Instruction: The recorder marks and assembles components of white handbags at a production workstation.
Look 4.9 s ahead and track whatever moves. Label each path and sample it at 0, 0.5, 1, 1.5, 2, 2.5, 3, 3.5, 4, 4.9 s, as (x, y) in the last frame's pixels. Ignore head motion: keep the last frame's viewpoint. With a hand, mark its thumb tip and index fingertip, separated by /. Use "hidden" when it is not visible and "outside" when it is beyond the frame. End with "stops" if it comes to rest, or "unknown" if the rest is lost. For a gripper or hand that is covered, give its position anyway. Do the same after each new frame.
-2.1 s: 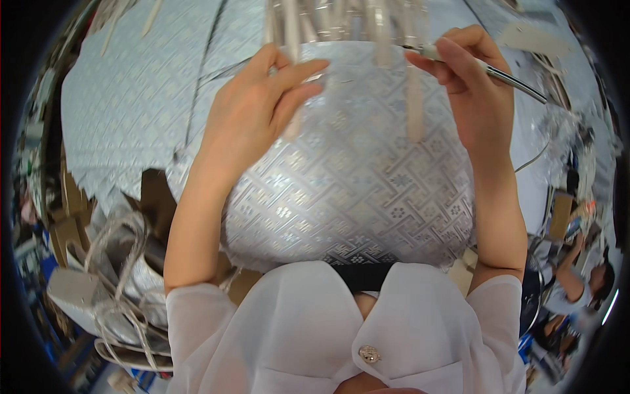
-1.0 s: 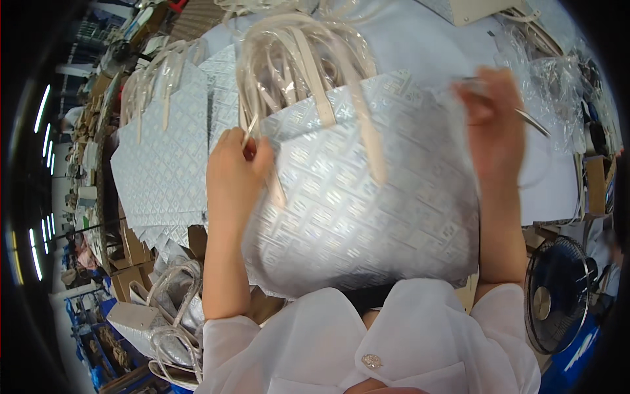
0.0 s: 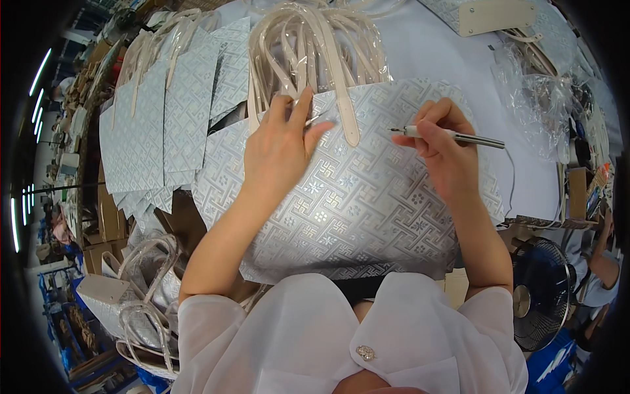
corded silver and white heat pen: (449, 136) (440, 136) (440, 137) (437, 103) (414, 103) (410, 108) (426, 93) (321, 91) (311, 99) (310, 100)
thin white-handled awl: hidden hidden hidden (361, 86) (342, 85) (342, 81) (238, 54) (255, 102) (250, 101) (248, 102)
silver patterned bag panel with handle: (335, 182) (332, 176) (335, 165) (334, 174) (335, 166) (335, 168) (312, 163) (300, 183) (301, 186) (306, 188)
left hand: (321, 123)/(314, 96) (331, 158)/(342, 117) (334, 148)/(344, 109) (353, 109)/(355, 101) (348, 101)/(342, 98) (350, 99)/(345, 96) (251, 82)/(251, 74) (264, 122)/(262, 118) stops
right hand: (426, 123)/(430, 131) (417, 127)/(422, 133) (415, 129)/(421, 132) (408, 103)/(415, 109) (376, 103)/(384, 102) (372, 109)/(379, 105) (392, 90)/(397, 91) (289, 106)/(297, 104) (279, 119)/(288, 112) (280, 118)/(287, 113)

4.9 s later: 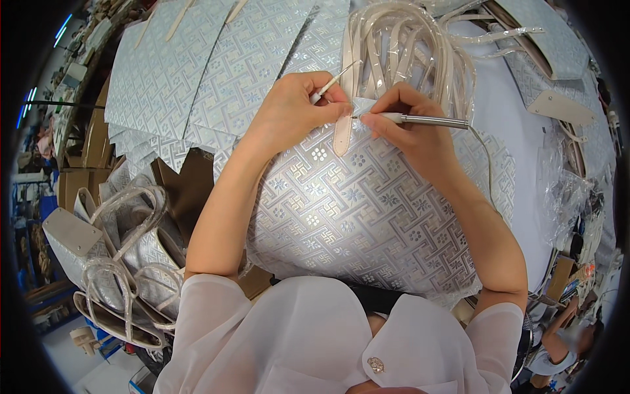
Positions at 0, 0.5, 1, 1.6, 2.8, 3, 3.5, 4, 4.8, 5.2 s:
corded silver and white heat pen: (411, 119) (602, 193) (557, 201) (506, 209) (512, 204) (512, 203) (488, 211) (484, 210) (457, 176) (462, 175)
thin white-handled awl: (333, 83) (362, 94) (404, 138) (435, 179) (423, 206) (431, 182) (440, 169) (445, 164) (370, 147) (384, 161)
silver patterned bag panel with handle: (359, 202) (377, 202) (206, 44) (159, 67) stops
silver patterned bag panel with handle: hidden hidden (371, 220) (397, 219) (417, 221) (417, 221) (406, 228) (411, 229) (342, 234) (348, 232)
left hand: (343, 108)/(337, 110) (369, 126)/(338, 118) unknown
right hand: (369, 121)/(378, 119) (604, 181)/(602, 172) unknown

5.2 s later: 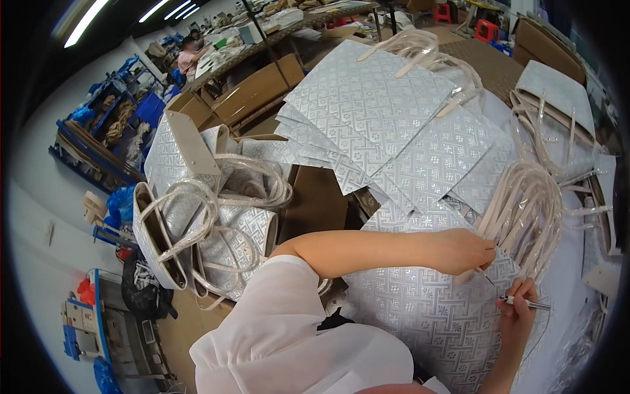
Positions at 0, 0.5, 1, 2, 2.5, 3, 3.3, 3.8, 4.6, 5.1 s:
corded silver and white heat pen: (525, 302) (526, 301) (527, 301) (513, 298) (503, 294) (500, 294) (498, 295) (534, 306) hidden (525, 361)
thin white-handled awl: (484, 275) (491, 271) (492, 266) (484, 252) (483, 241) (482, 240) (481, 241) hidden hidden hidden
silver patterned bag panel with handle: (438, 310) (428, 304) (427, 301) (438, 306) (446, 305) (445, 303) (445, 303) (447, 312) (452, 316) (423, 151)
left hand: (473, 273)/(479, 267) (471, 274)/(474, 269) (474, 274)/(478, 268) (478, 262)/(480, 257) (480, 254)/(479, 254) (480, 254)/(478, 254) (479, 254)/(478, 254) (492, 248)/(482, 235) (518, 276)/(520, 271) (467, 303)/(493, 305)
right hand: (518, 296)/(518, 298) (525, 295)/(524, 297) (526, 294)/(526, 296) (498, 284)/(502, 288) (483, 279)/(489, 280) (479, 279)/(487, 277) (478, 280)/(487, 277) (531, 292)/(531, 295) unknown

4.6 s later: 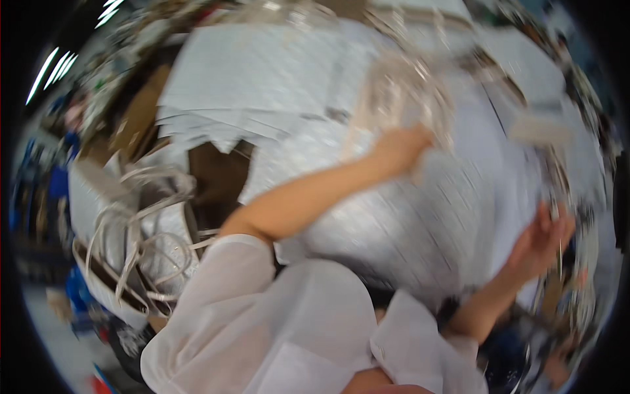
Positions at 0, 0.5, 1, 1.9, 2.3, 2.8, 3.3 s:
corded silver and white heat pen: (556, 219) (478, 222) (470, 212) (454, 210) (469, 200) (416, 157) (416, 159)
thin white-handled awl: hidden hidden (422, 175) (419, 166) (324, 116) hidden hidden
silver patterned bag panel with handle: (379, 217) (273, 84) stops
silver patterned bag panel with handle: hidden (371, 223) (365, 226) (366, 229) (359, 223) (359, 223) (350, 222)
left hand: (425, 154)/(425, 149) (379, 194)/(406, 185) (414, 182)/(422, 176) (416, 178)/(417, 173) (343, 135)/(338, 124) (324, 161)/(340, 145) (318, 167)/(347, 152)
right hand: (559, 224)/(557, 220) (466, 208)/(466, 211) (455, 201)/(456, 204) (430, 196)/(434, 194) (448, 188)/(449, 191) (392, 153)/(393, 155) (392, 154)/(393, 156)

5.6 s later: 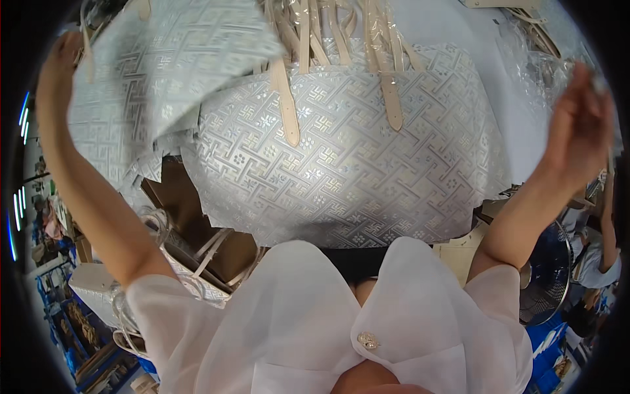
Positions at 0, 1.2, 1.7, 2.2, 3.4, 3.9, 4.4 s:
corded silver and white heat pen: hidden (464, 99) (475, 96) (497, 100) (445, 109) (414, 90) (376, 82)
thin white-handled awl: hidden (331, 83) (365, 90) (396, 98) (375, 71) (279, 101) hidden
silver patterned bag panel with handle: (172, 69) (173, 40) stops
silver patterned bag panel with handle: (340, 158) (366, 145) (370, 139) (360, 153) (357, 154) (328, 160) (330, 159)

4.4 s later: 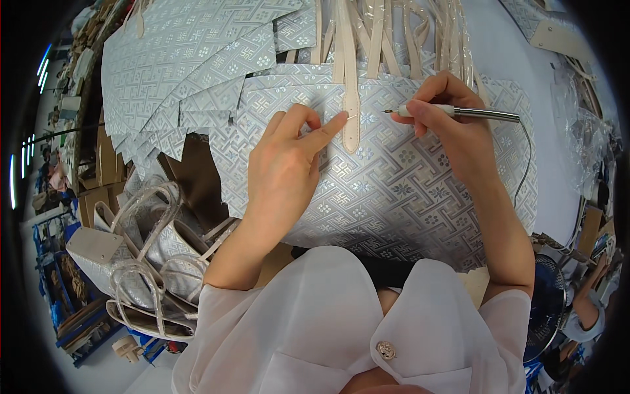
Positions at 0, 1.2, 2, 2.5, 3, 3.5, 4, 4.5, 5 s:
corded silver and white heat pen: (454, 111) (426, 113) (441, 101) hidden (518, 149) (517, 151) (514, 154) (516, 154) (524, 141)
thin white-handled awl: hidden (338, 83) (332, 54) hidden hidden hidden hidden hidden hidden
silver patterned bag panel with handle: (379, 172) (374, 179) (376, 173) (193, 46) (172, 35) stops
silver patterned bag panel with handle: hidden hidden hidden (392, 176) (403, 172) (404, 165) (406, 164) (406, 163) (393, 169)
left hand: (309, 146)/(346, 117) (349, 101)/(342, 95) (346, 79)/(327, 79) unknown
right hand: (412, 107)/(415, 107) (377, 113)/(388, 110) (389, 105)/(398, 103) unknown

